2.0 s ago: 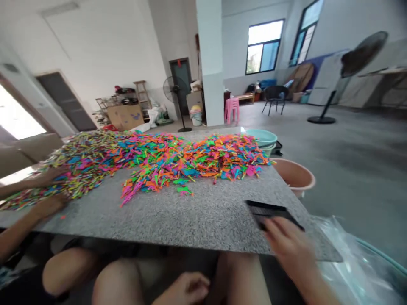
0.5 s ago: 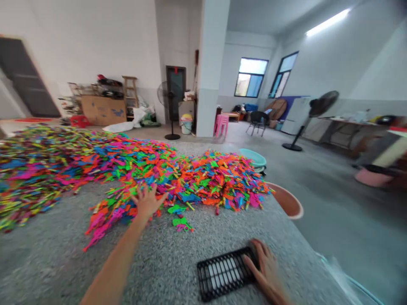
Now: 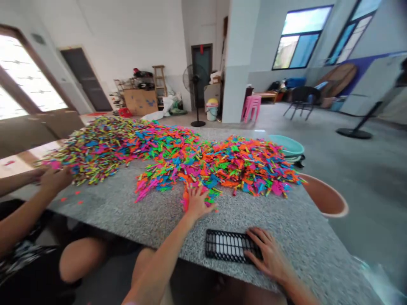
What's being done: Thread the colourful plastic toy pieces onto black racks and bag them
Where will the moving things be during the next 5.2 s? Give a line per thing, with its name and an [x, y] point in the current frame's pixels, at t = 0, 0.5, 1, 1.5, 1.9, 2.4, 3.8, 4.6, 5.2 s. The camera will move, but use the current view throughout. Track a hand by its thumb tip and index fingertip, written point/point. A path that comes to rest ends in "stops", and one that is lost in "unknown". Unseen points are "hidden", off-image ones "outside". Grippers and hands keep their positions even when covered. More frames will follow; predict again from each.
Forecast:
black plastic rack: [234, 247] [230, 254] [226, 259] [186, 229] [197, 232] [220, 240] [225, 239] [217, 238] [213, 237]
orange plastic toy piece: hidden hidden hidden hidden hidden hidden [203, 229] [188, 226] [187, 244]
left hand: [216, 206]/[210, 192] [162, 178]/[153, 174] [209, 197]/[197, 191] [228, 214]/[224, 207] [212, 255]/[206, 234] [211, 235]/[210, 222] [223, 282]/[222, 263] [199, 247]/[189, 237] [198, 254]/[193, 250]
right hand: [247, 251]/[245, 232] [247, 253]/[241, 234] [241, 267]/[237, 240] [199, 241]/[200, 227] [247, 242]/[244, 235] [228, 214]/[228, 209] [193, 244]/[197, 244] [240, 217]/[238, 206] [257, 241]/[258, 239]

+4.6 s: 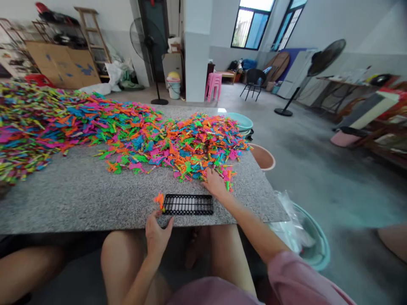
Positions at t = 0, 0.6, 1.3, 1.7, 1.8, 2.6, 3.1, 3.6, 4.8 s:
orange plastic toy piece: [160, 202] [161, 216] [161, 214] [162, 213] [159, 214] stops
blue and pink toy pieces: hidden [213, 189] [168, 197] [163, 201] [160, 204] [161, 201] hidden hidden hidden
pink plastic toy piece: hidden hidden hidden hidden hidden hidden [187, 199] [173, 208] [165, 209]
left hand: [172, 215]/[161, 210] [172, 221]/[167, 220] [170, 223]/[167, 218] [171, 222]/[168, 218] [170, 222]/[167, 218] [167, 214]/[168, 197] [165, 213]/[169, 201] [164, 213]/[169, 199] [164, 217]/[169, 201]
right hand: [206, 184]/[204, 175] [220, 197]/[220, 196] [164, 205]/[163, 202] [162, 206]/[159, 201] [173, 205]/[169, 197] [216, 180]/[214, 184] [173, 217]/[176, 217] [170, 219]/[171, 219] [219, 182]/[216, 185]

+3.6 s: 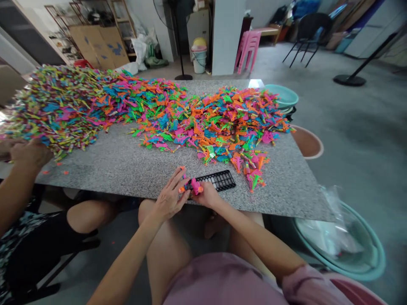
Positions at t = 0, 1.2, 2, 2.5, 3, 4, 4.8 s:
pink plastic toy piece: [196, 186] [188, 187] stops
orange and pink toy pieces: hidden hidden hidden hidden hidden [239, 165] [216, 179]
left hand: [188, 191]/[193, 178] [188, 194]/[192, 180] [187, 198]/[192, 183] [185, 196]/[191, 182] [183, 202]/[191, 181] [184, 203]/[190, 182] [186, 202]/[192, 180]
right hand: [193, 196]/[194, 196] [246, 167]/[243, 169] [187, 177]/[187, 179] [199, 184]/[196, 174] [248, 173]/[239, 170] [241, 179]/[238, 178] [210, 189]/[208, 189]

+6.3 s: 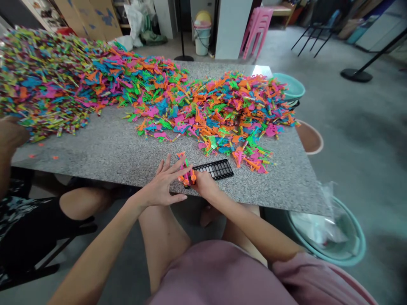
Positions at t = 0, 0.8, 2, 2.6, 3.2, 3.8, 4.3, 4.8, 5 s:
black plastic rack: [210, 172] [210, 173] [208, 171] [211, 173] [208, 174] [204, 177] [202, 178] [200, 178] [197, 177]
orange and pink toy pieces: hidden hidden [230, 141] [189, 170] [180, 166] [180, 165] hidden hidden hidden
blue and green toy pieces: hidden hidden hidden hidden hidden [237, 153] [220, 176] [219, 175] [214, 166]
left hand: [186, 197]/[192, 167] [193, 188]/[192, 166] [187, 183]/[192, 173] [186, 186]/[190, 178] [186, 185]/[189, 177] [182, 185]/[185, 179] stops
right hand: [192, 185]/[190, 179] [192, 187]/[186, 183] [228, 147]/[226, 143] [185, 174]/[183, 170] [182, 171]/[181, 172] [241, 157]/[240, 157] [229, 167]/[223, 170] [227, 169]/[223, 173] [211, 176]/[210, 166]

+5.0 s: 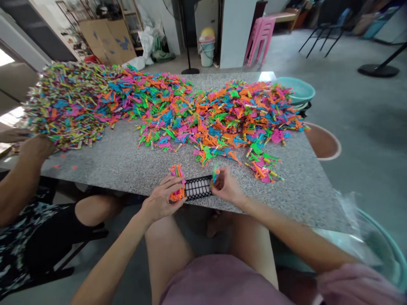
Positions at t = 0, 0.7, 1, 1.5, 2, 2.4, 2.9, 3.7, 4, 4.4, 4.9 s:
black plastic rack: [197, 187] [205, 184] [205, 182] [203, 184] [203, 184] [204, 184] [204, 185] [204, 183] [206, 183] [203, 185] [206, 181]
blue and green toy pieces: [216, 175] [188, 189] [185, 190] [183, 187] [184, 186] [184, 187] [185, 186] [184, 187] [184, 187] [184, 187] hidden
blue and orange toy pieces: hidden hidden hidden [229, 158] [220, 156] [222, 160] [225, 159] [185, 174] [183, 170] [182, 172] hidden
green and blue toy pieces: hidden hidden hidden hidden hidden hidden hidden [209, 164] [209, 164] [209, 165] [201, 182]
left hand: [183, 196]/[186, 189] [182, 196]/[186, 177] [184, 194]/[190, 180] [183, 190]/[187, 184] [184, 188]/[187, 183] [184, 189]/[188, 183] [185, 190]/[188, 178] [185, 190]/[188, 181] [184, 191]/[189, 180] stops
right hand: [213, 185]/[212, 175] [191, 198]/[187, 185] [190, 200]/[184, 184] [234, 162]/[231, 157] [234, 163]/[232, 167] [229, 162]/[226, 162] [214, 165]/[214, 160] [187, 177]/[183, 176] [192, 176]/[184, 171] [217, 159]/[213, 162] [192, 195]/[195, 194]

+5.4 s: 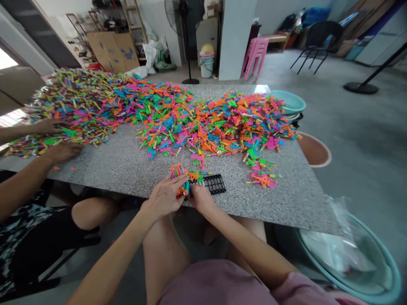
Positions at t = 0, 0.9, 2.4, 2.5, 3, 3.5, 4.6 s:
pink and green toy pieces: [198, 160] [198, 160] [199, 155] [200, 149] [200, 186] [193, 188] [194, 182]
left hand: [182, 194]/[192, 178] [188, 193]/[189, 182] [188, 193]/[192, 184] [188, 193]/[192, 183] [189, 193]/[192, 183] [193, 192]/[195, 182] [192, 191]/[195, 181]
right hand: [190, 195]/[189, 193] [206, 169]/[200, 170] [199, 152]/[197, 157] [202, 155]/[199, 158] [194, 195]/[194, 195] [199, 188]/[195, 184] [206, 175]/[204, 171]

